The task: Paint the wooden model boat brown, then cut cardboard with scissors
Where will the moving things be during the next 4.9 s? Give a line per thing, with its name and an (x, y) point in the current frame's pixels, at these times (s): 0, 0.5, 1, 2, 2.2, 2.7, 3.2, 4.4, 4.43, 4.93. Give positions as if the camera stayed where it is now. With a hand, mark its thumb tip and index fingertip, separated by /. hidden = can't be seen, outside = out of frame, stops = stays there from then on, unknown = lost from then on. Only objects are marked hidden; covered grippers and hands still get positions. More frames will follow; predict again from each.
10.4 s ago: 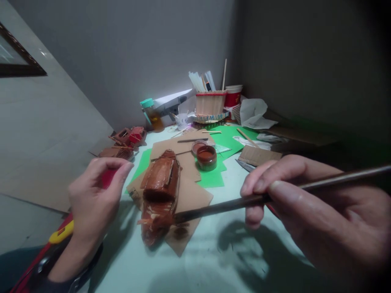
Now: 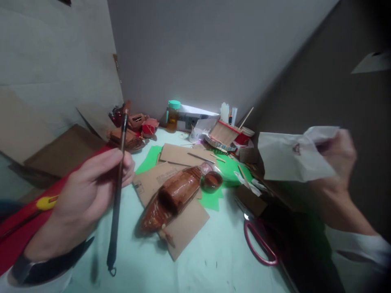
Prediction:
long dark paintbrush: (119, 186) (121, 183) (121, 183) (121, 186) (121, 187) (116, 193) (112, 199) (111, 191) stops
brown wooden model boat: (173, 196) (173, 196) (173, 196) (172, 190) (172, 190) (177, 189) (181, 188) (147, 208) (146, 208) (197, 184)
white paper tissue: (296, 155) (225, 273) (184, 264) hidden hidden hidden hidden (159, 245) (158, 248) (147, 246)
left hand: (124, 153)/(127, 167) (127, 153)/(131, 167) (126, 152)/(130, 167) (128, 157)/(128, 167) (128, 158)/(128, 166) (130, 156)/(126, 166) (125, 153)/(124, 161) (121, 154)/(120, 163) stops
right hand: (293, 138)/(305, 136) (223, 232)/(213, 226) (180, 230)/(166, 240) (159, 235)/(156, 236) (158, 238)/(155, 242) (150, 236)/(150, 239) (137, 231)/(143, 230) (149, 207)/(145, 222) (148, 209)/(145, 225) (146, 222)/(138, 225)

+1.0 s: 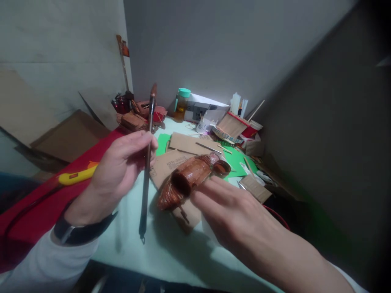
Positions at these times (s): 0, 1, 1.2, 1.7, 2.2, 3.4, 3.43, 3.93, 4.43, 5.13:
long dark paintbrush: (148, 160) (147, 164) (148, 164) (146, 168) (144, 173) (140, 167) (139, 167) (138, 168) (139, 168) (138, 172)
brown wooden model boat: (186, 178) (187, 173) (187, 173) (192, 172) (196, 172) (167, 186) (166, 186) (212, 168) (214, 169) (202, 168)
white paper tissue: (209, 230) hidden hidden hidden hidden (191, 211) (191, 214) (173, 216) (176, 216) hidden
left hand: (151, 132)/(157, 145) (152, 137)/(154, 146) (152, 138)/(155, 145) (157, 135)/(153, 144) (155, 131)/(151, 140) (148, 132)/(147, 141) stops
right hand: (204, 204)/(190, 212) (183, 208)/(178, 210) (183, 209)/(179, 214) (175, 208)/(173, 211) (163, 204)/(166, 204) (178, 181)/(176, 193) (178, 183)/(176, 195) (170, 197)/(163, 199) (176, 201)/(164, 197) (170, 203)/(162, 199)

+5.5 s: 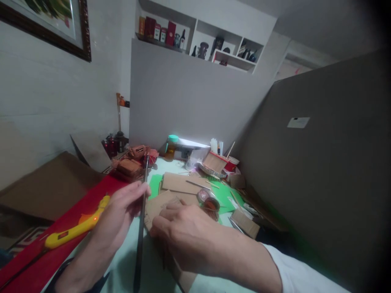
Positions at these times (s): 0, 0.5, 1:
long dark paintbrush: (142, 224) (138, 223) (132, 217)
brown wooden model boat: (182, 218) (165, 231) (176, 200)
white paper tissue: hidden (187, 242) (202, 175)
left hand: (153, 183)/(149, 190) (146, 181)/(146, 190) (136, 179)/(137, 187)
right hand: (168, 242)/(164, 241) (178, 215)/(173, 213) (185, 162)/(186, 159)

